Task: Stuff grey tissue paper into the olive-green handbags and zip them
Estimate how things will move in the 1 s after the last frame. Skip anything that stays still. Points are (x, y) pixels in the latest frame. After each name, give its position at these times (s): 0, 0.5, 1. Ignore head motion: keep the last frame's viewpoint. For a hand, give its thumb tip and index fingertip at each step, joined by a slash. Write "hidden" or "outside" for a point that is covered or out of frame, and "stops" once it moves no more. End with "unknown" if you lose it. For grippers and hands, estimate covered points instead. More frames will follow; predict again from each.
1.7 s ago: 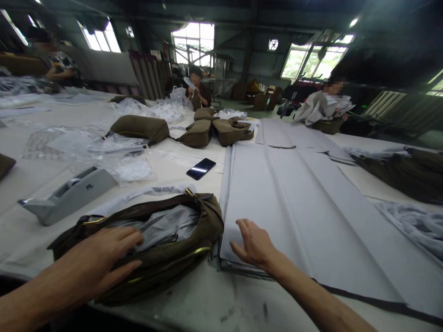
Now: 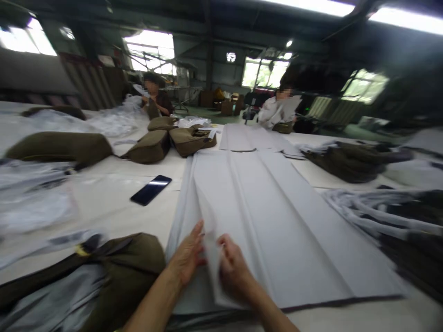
grey tissue paper sheet: (273, 221) (251, 232) (256, 239)
right hand: (222, 243)/(220, 241) (293, 215)/(295, 210) (302, 226)/(302, 235)

